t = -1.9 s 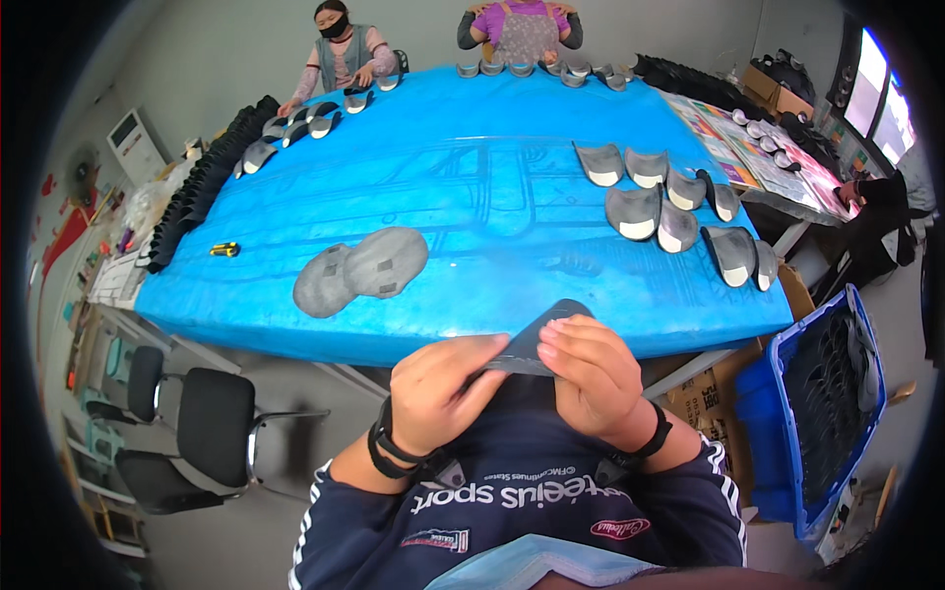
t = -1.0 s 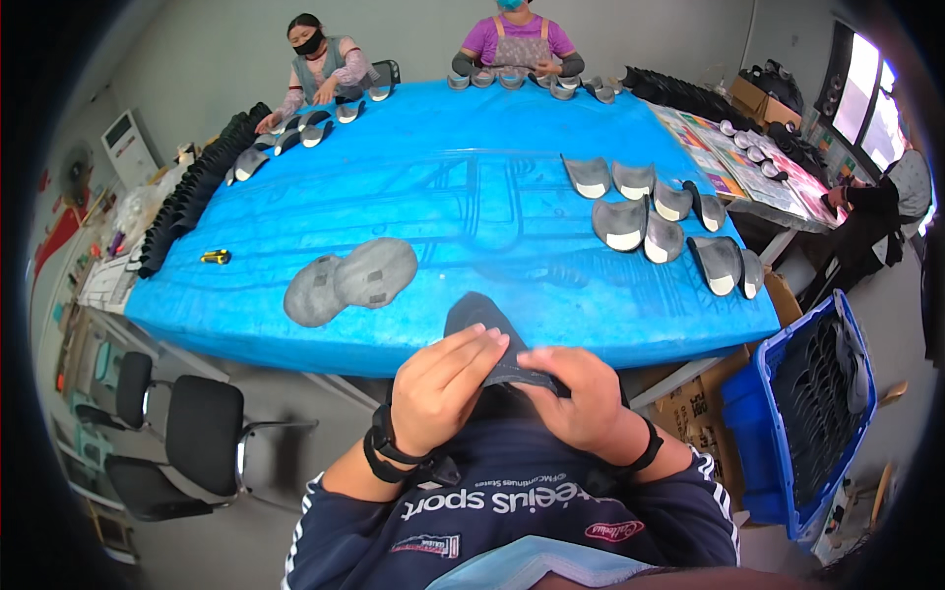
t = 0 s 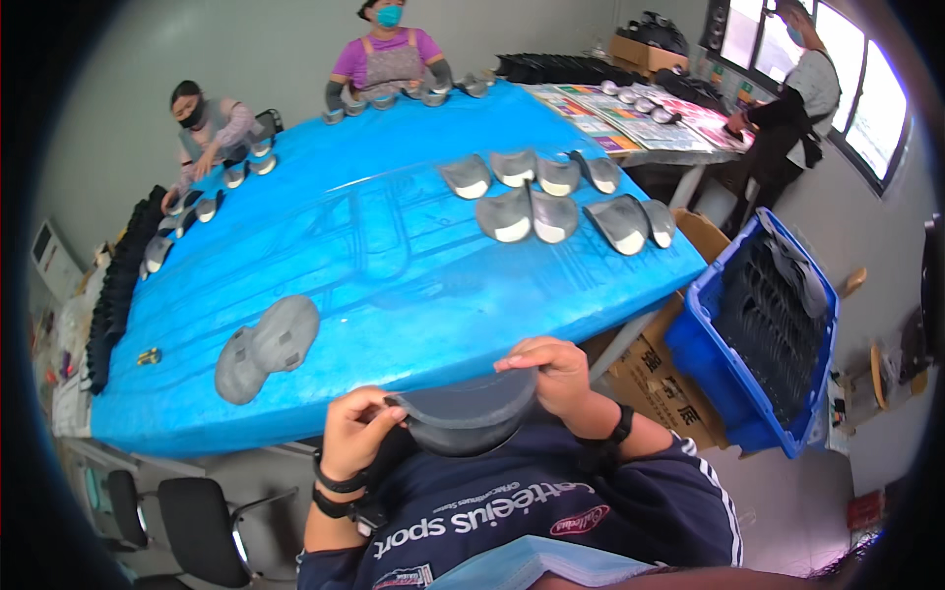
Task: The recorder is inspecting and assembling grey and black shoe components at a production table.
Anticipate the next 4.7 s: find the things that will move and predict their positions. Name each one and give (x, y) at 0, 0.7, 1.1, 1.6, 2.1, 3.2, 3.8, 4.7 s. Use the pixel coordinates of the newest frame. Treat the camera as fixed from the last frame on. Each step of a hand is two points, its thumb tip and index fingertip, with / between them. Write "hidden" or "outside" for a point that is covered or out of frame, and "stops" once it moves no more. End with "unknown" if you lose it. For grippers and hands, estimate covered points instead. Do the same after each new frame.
dark grey curved heel piece: (467, 410) (477, 420) (489, 414) (742, 257) (799, 384) (782, 417) stops
left hand: (398, 406)/(397, 406) (411, 396)/(413, 385) (425, 386)/(429, 372) (426, 381)/(363, 316) (442, 376)/(415, 308) (629, 403)/(677, 371) (714, 369)/(731, 356) (710, 364)/(727, 354)
right hand: (515, 369)/(510, 353) (529, 421)/(508, 372) (549, 458)/(514, 372) (752, 295)/(785, 251) (811, 397)/(830, 361) (773, 426)/(794, 404) (764, 433)/(785, 401) (777, 439)/(786, 396)

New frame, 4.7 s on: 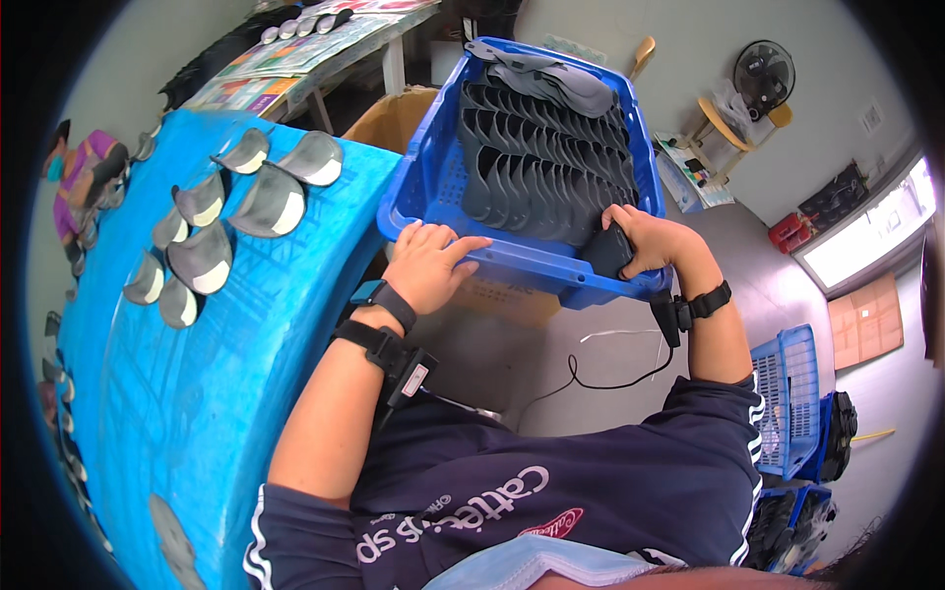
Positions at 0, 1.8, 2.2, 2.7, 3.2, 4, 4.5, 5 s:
right hand: (627, 271)/(605, 221) (640, 255)/(640, 218) (634, 272)/(632, 231) (645, 273)/(632, 229) (629, 262)/(634, 230) (640, 273)/(636, 230) (622, 270)/(625, 231) (611, 254)/(616, 239)

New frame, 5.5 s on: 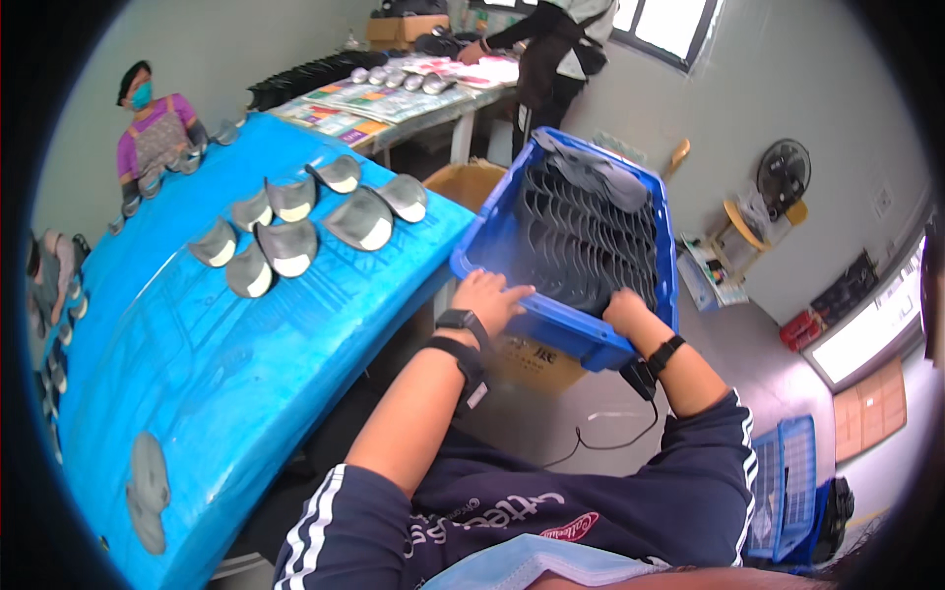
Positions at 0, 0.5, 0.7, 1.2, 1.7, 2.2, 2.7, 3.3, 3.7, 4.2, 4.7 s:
grey and black oval fabric piece: (149, 472) (149, 472) (149, 472) (149, 472) (149, 472) (149, 472) (151, 464) (166, 449) (146, 338) (162, 331) (194, 452)
grey oval fabric piece: (146, 518) (146, 518) (146, 518) (146, 518) (146, 518) (146, 518) (152, 528) (172, 489) (144, 492) stops
left hand: (517, 305)/(527, 286) (516, 300)/(527, 281) (519, 301)/(530, 282) (461, 340)/(471, 311) (164, 491)/(158, 478) (178, 517)/(160, 508) (169, 494)/(164, 487) (179, 517)/(169, 492) (158, 510)/(138, 502) (155, 502)/(146, 491) (150, 507)/(143, 505)
right hand: (607, 325)/(613, 319) (607, 338)/(607, 331) (608, 338)/(608, 332) (684, 247)/(677, 243) (545, 295)/(527, 283) (246, 400)/(229, 393) (190, 478)/(167, 465) (160, 413)/(161, 407) (171, 337)/(167, 327) (189, 363)/(190, 358) (187, 406)/(189, 402)

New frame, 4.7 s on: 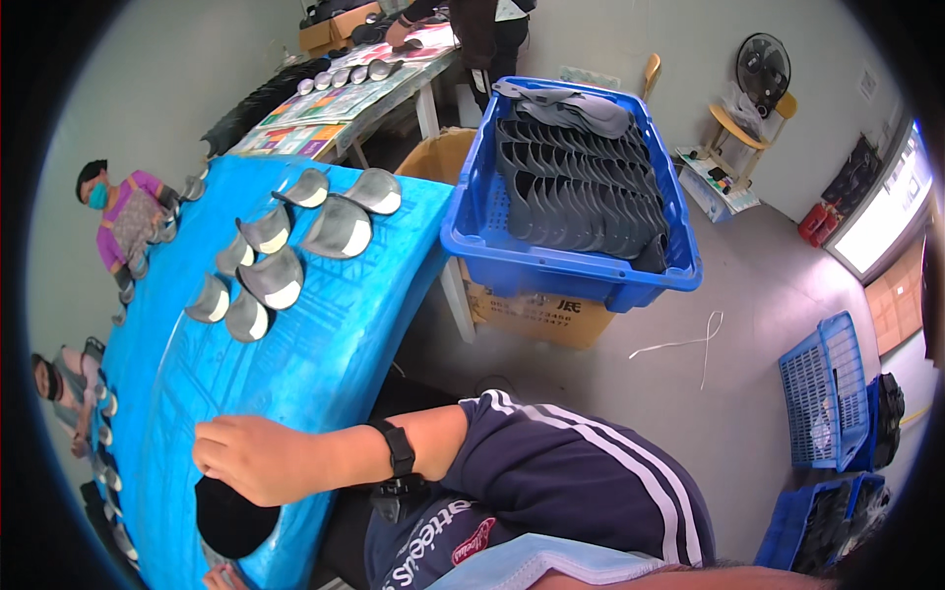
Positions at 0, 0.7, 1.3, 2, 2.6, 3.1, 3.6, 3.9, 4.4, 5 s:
grey and black oval fabric piece: (236, 512) (257, 527) (298, 414) (277, 418) (259, 422) (244, 510) (203, 542) (210, 536) (238, 545) (284, 559)
left hand: (225, 567)/(218, 567) (237, 558)/(213, 530) (270, 463)/(266, 458) (251, 503)/(248, 498) (235, 485)/(211, 464) (212, 540)/(191, 530) (222, 575)/(202, 579) (230, 559)/(224, 569) (274, 542)/(254, 529) (278, 555)/(265, 557)
right hand: (218, 470)/(217, 466) (260, 511)/(256, 502) (297, 415)/(279, 400) (329, 424)/(320, 409) (290, 413)/(281, 407) (258, 456)/(241, 435) (209, 493)/(202, 482) (224, 491)/(218, 485) (248, 513)/(238, 510) (284, 546)/(259, 539)

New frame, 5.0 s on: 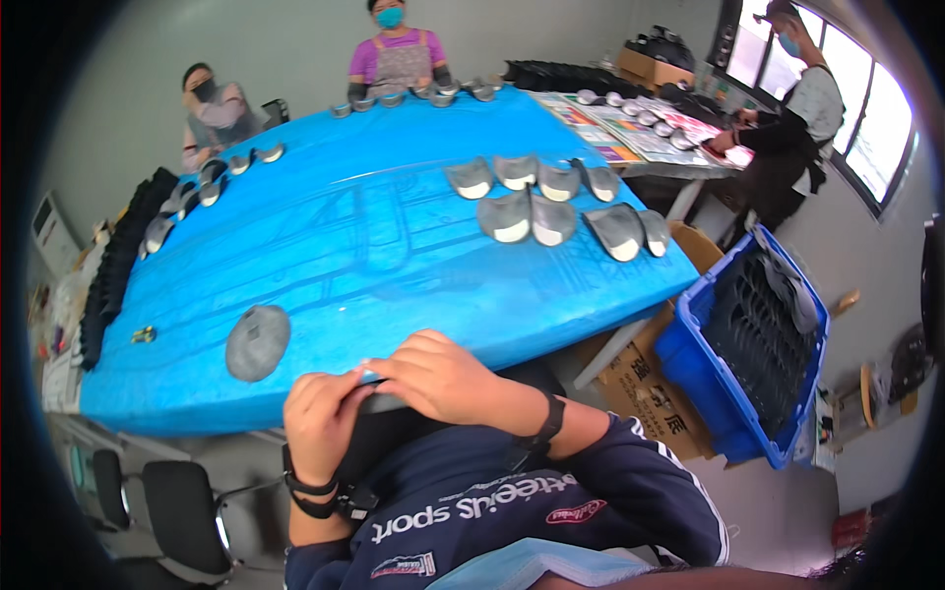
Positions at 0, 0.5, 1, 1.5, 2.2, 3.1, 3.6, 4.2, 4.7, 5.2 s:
grey and black oval fabric piece: (381, 395) (372, 384) (398, 398) (376, 372) (397, 386) (392, 390) (446, 373) (523, 288) (561, 271) (475, 288)
grey heel piece with white patch: (505, 215) (505, 215) (505, 215) (505, 215) (505, 215) (505, 215) (505, 215) (505, 215) (497, 234) (417, 331)
left hand: (365, 386)/(358, 378) (326, 395)/(308, 366) (381, 391)/(377, 380) (333, 394)/(322, 394) (363, 416)/(350, 418) (349, 387)/(339, 384) (421, 365)/(422, 359) (479, 244)/(488, 245) (460, 221)/(463, 218) (397, 374)/(415, 345)
right hand: (388, 387)/(375, 362) (405, 371)/(400, 361) (414, 387)/(405, 372) (445, 359)/(428, 331) (454, 356)/(439, 336) (454, 357)/(455, 345) (461, 360)/(460, 332) (571, 299)/(568, 290) (603, 280)/(606, 276) (530, 284)/(529, 276)

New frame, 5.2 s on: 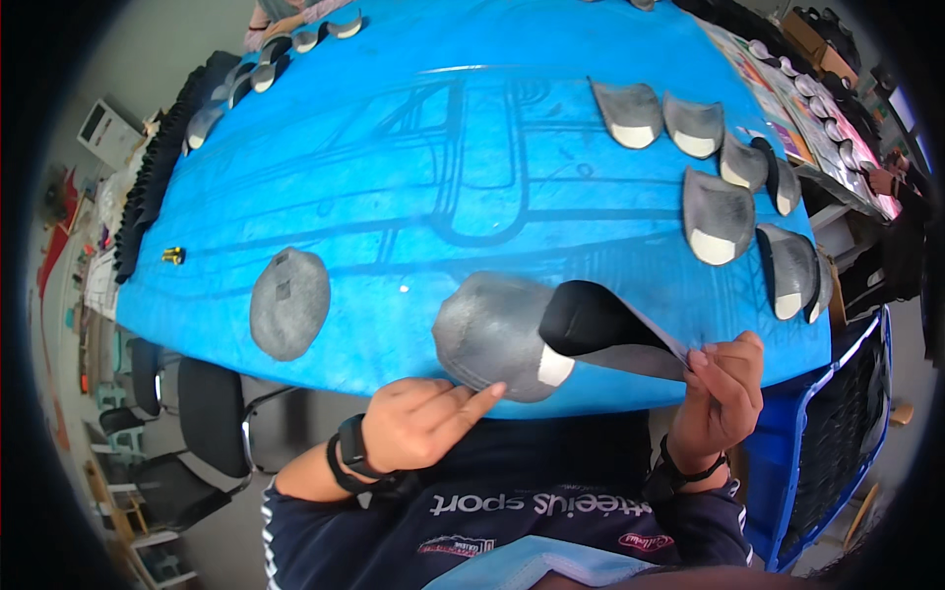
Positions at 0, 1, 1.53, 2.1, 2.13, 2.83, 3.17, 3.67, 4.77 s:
grey and black oval fabric piece: (608, 330) (505, 358) (503, 362) (504, 360) (504, 360) (498, 358) (500, 360) (508, 357) (517, 361)
grey heel piece with white patch: (502, 336) (524, 361) (518, 365) stops
left hand: (461, 401)/(496, 378) (455, 406)/(450, 326) (449, 401)/(449, 335) (448, 397)/(449, 332) (448, 397)/(449, 332) (447, 396)/(449, 333) (443, 404)/(455, 378) (483, 388)/(494, 358) (442, 357)/(444, 348)
right hand: (685, 355)/(693, 357) (566, 377)/(560, 369) (563, 383)/(559, 369) (569, 379)/(566, 361) (568, 379)/(565, 360) (560, 375)/(555, 359) (556, 376)/(552, 361) (558, 378)/(537, 366) (600, 365)/(608, 357)

